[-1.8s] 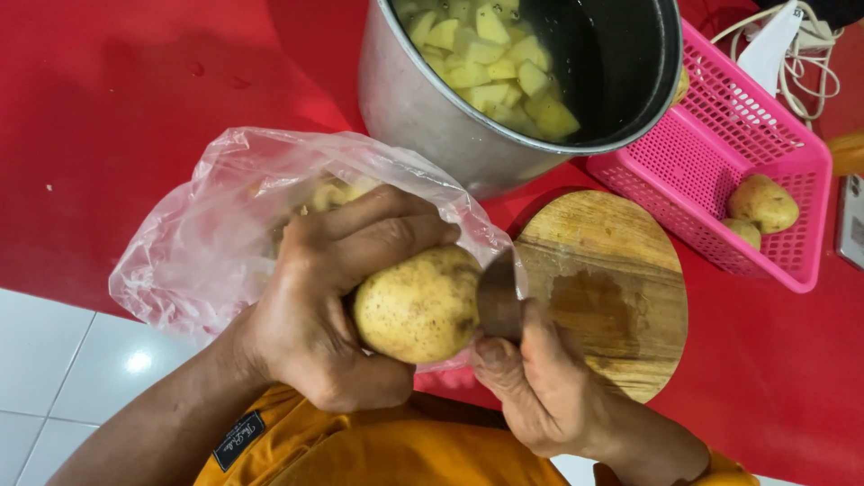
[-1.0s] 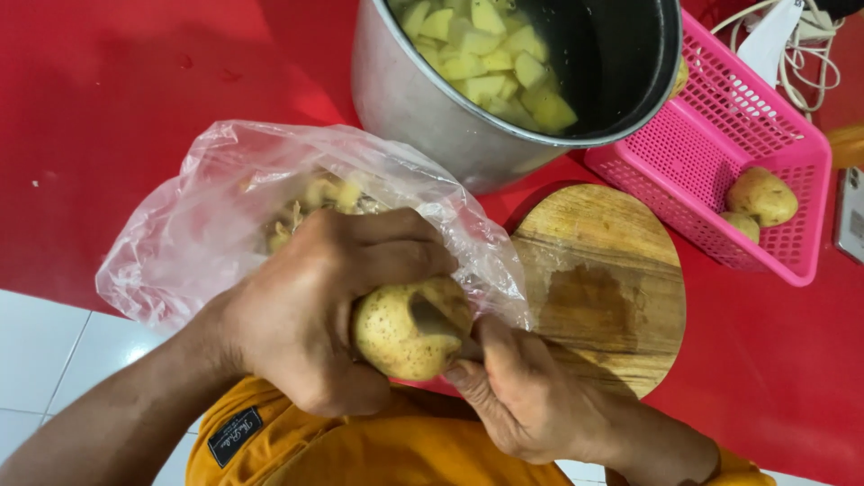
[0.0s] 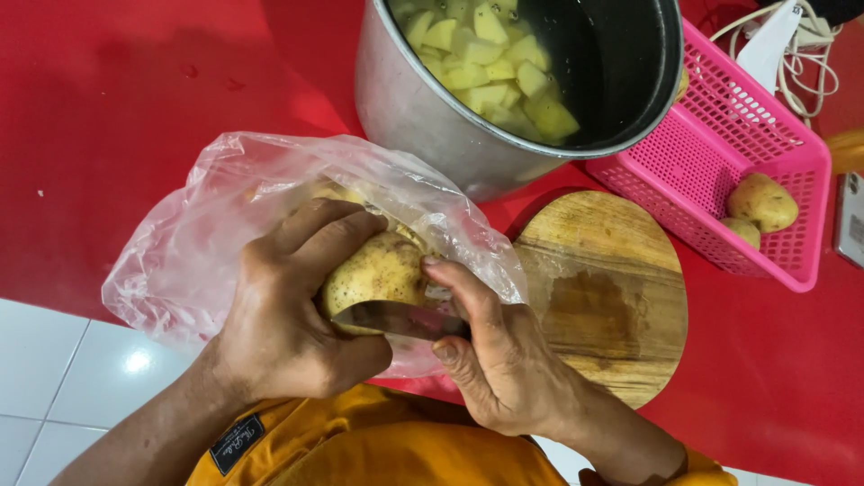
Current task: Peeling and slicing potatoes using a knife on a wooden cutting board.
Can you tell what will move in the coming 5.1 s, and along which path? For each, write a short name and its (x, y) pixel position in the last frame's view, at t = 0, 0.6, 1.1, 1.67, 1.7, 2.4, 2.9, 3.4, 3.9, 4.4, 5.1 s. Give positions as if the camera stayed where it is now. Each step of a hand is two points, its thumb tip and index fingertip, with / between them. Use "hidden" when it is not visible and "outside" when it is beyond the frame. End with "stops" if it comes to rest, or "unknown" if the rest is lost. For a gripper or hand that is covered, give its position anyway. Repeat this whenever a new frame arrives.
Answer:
large yellow potato: (375, 282) (355, 281) (343, 296) (340, 286) (340, 285) (347, 287) (361, 304) (365, 299) (373, 300) (355, 291) (333, 252)
knife with yellow handle: (429, 323) (432, 280) (422, 269) (382, 346) (382, 345) (399, 329) (410, 293) (416, 312) (416, 294) (417, 272) (441, 274)
left hand: (370, 326)/(382, 225) (384, 324)/(365, 234) (322, 316)/(361, 235) (283, 295)/(317, 238) (283, 296)/(315, 239) (296, 279)/(328, 233) (321, 298)/(343, 245) (326, 288)/(351, 237) (345, 291)/(364, 243) (348, 263)/(367, 237) (243, 201)/(336, 192)
right hand: (443, 343)/(436, 262) (444, 288)/(423, 245) (436, 292)/(429, 272) (388, 370)/(398, 276) (387, 369)/(397, 276) (402, 353)/(402, 269) (416, 327)/(413, 277) (425, 342)/(420, 275) (423, 321)/(418, 273) (427, 298)/(413, 271) (435, 271)/(413, 256)

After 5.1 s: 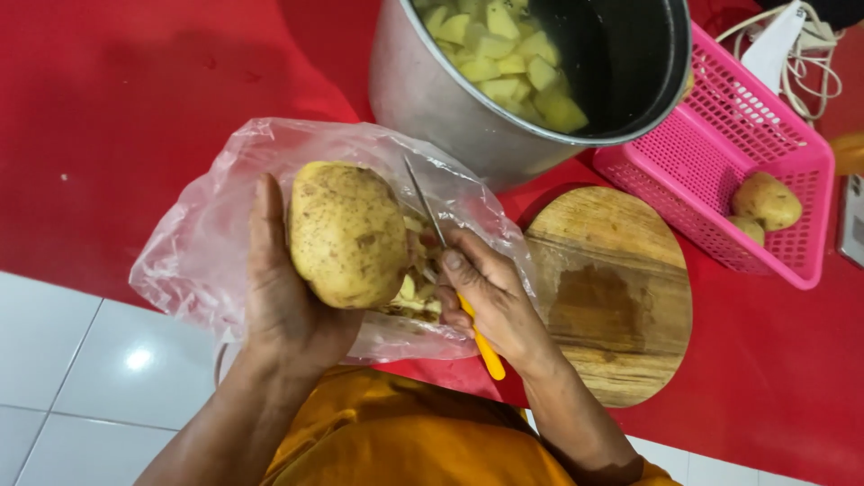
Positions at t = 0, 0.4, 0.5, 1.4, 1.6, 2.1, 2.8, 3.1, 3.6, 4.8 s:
large yellow potato: (347, 235) (368, 228) (371, 228) (382, 245) (379, 243) (364, 258) (366, 259) (360, 268) (352, 241) (383, 290)
knife with yellow handle: (450, 261) (453, 258) (453, 256) (421, 299) (415, 294) (403, 296) (411, 281) (403, 284) (434, 231) (433, 238)
left hand: (262, 181)/(349, 178) (268, 183)/(362, 168) (273, 186)/(361, 167) (333, 192)/(351, 198) (327, 193)/(340, 196) (338, 199)/(342, 207) (355, 203)/(355, 189) (352, 211)/(372, 214) (317, 183)/(345, 182) (368, 228)/(390, 223)
right hand: (444, 257)/(423, 243) (457, 276)/(448, 214) (458, 278)/(452, 212) (426, 323)/(440, 256) (421, 317)/(435, 254) (410, 317)/(411, 253) (421, 308)/(419, 254) (417, 306)/(411, 244) (445, 250)/(421, 200) (438, 262)/(427, 231)

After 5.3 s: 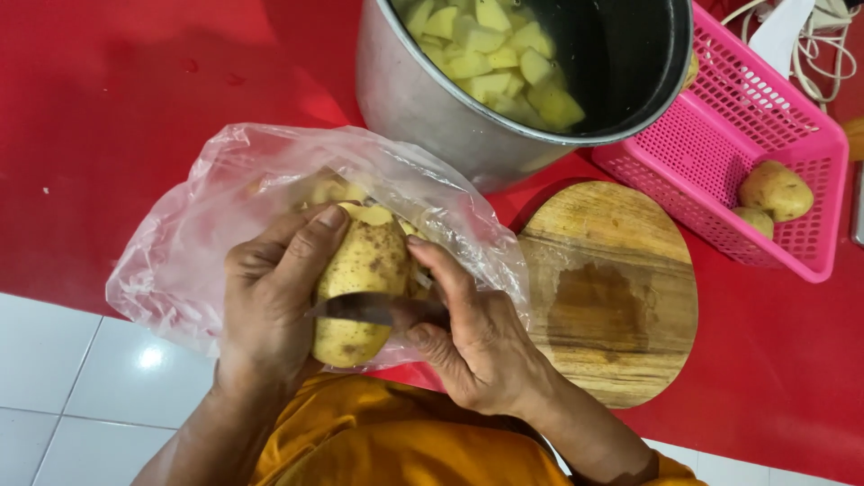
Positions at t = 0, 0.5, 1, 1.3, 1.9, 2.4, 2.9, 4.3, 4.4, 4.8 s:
large yellow potato: (360, 286) (355, 296) (363, 306) (360, 299) (336, 232) (326, 225) (345, 222) (354, 253) (358, 262) (353, 260)
knife with yellow handle: (397, 312) (397, 296) (416, 283) (428, 269) (399, 302) (420, 246) (380, 281) (391, 294) (397, 286) (388, 276)
left hand: (332, 216)/(353, 226) (341, 225)/(354, 256) (349, 253)/(365, 226) (356, 246)/(365, 222) (275, 177)/(343, 194) (275, 171)/(314, 178) (284, 185)/(339, 179) (316, 213)/(354, 201) (327, 228)/(329, 206) (323, 222)/(340, 190)
right hand: (416, 328)/(420, 241) (409, 318)/(408, 255) (417, 304)/(416, 254) (420, 263)/(413, 245) (407, 328)/(415, 267) (426, 279)/(450, 197) (393, 304)/(407, 229) (401, 318)/(402, 241) (404, 311)/(404, 251) (401, 303)/(400, 251)

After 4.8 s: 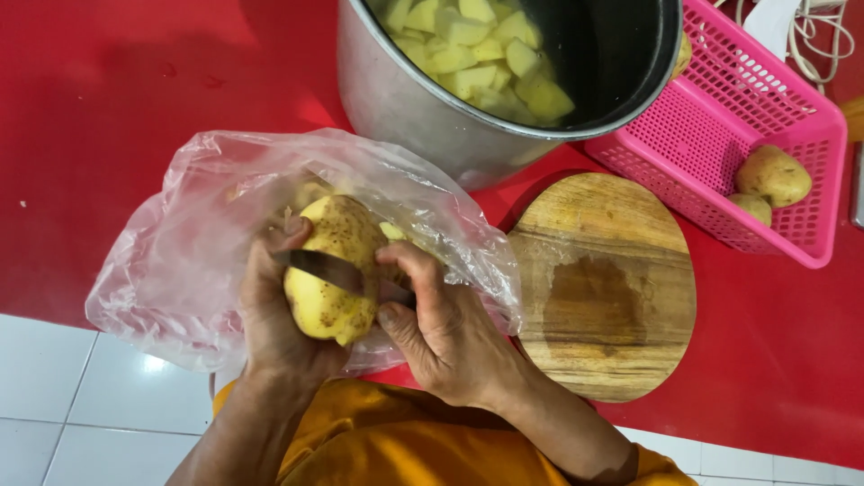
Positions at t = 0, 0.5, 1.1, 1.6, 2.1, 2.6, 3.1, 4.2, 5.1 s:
large yellow potato: (335, 269) (338, 278) (342, 302) (344, 307) (343, 312) (345, 310) (323, 249) (340, 253) (356, 278)
knife with yellow handle: (371, 283) (379, 292) (389, 293) (393, 284) (392, 284) (422, 253) (376, 269) (364, 282) (407, 245)
left hand: (301, 231)/(319, 196) (306, 229)/(350, 220) (320, 264)/(369, 226) (321, 298)/(375, 233) (324, 301)/(378, 237) (334, 317)/(389, 235) (285, 189)/(309, 196) (304, 210)/(327, 184) (336, 238)/(358, 202)
right hand: (385, 311)/(384, 257) (397, 320)/(386, 260) (400, 315)/(395, 257) (401, 307)/(398, 250) (410, 302)/(396, 244) (428, 264)/(409, 242) (390, 295)/(392, 228) (381, 308)/(381, 254) (418, 268)/(403, 221)

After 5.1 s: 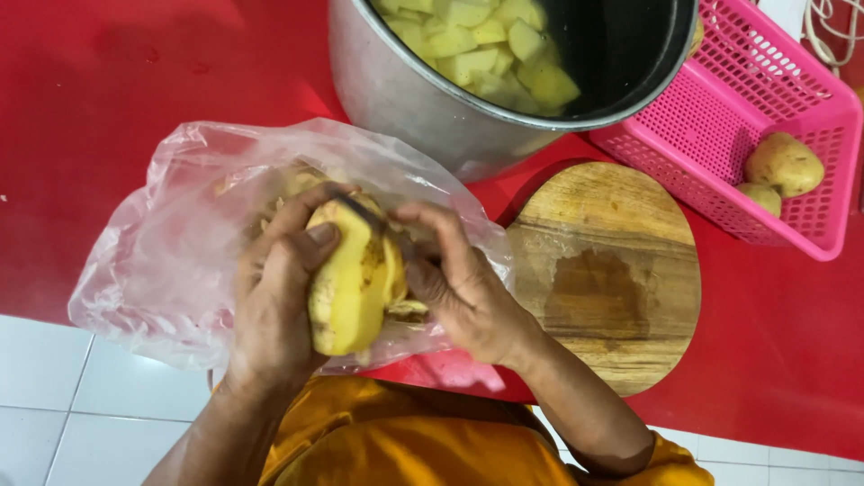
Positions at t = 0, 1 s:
large yellow potato: (347, 275) (129, 323)
knife with yellow handle: (400, 242) (388, 268)
left hand: (325, 235)/(349, 196) (8, 285)/(151, 217)
right hand: (411, 266)/(396, 216) (384, 352)/(353, 275)

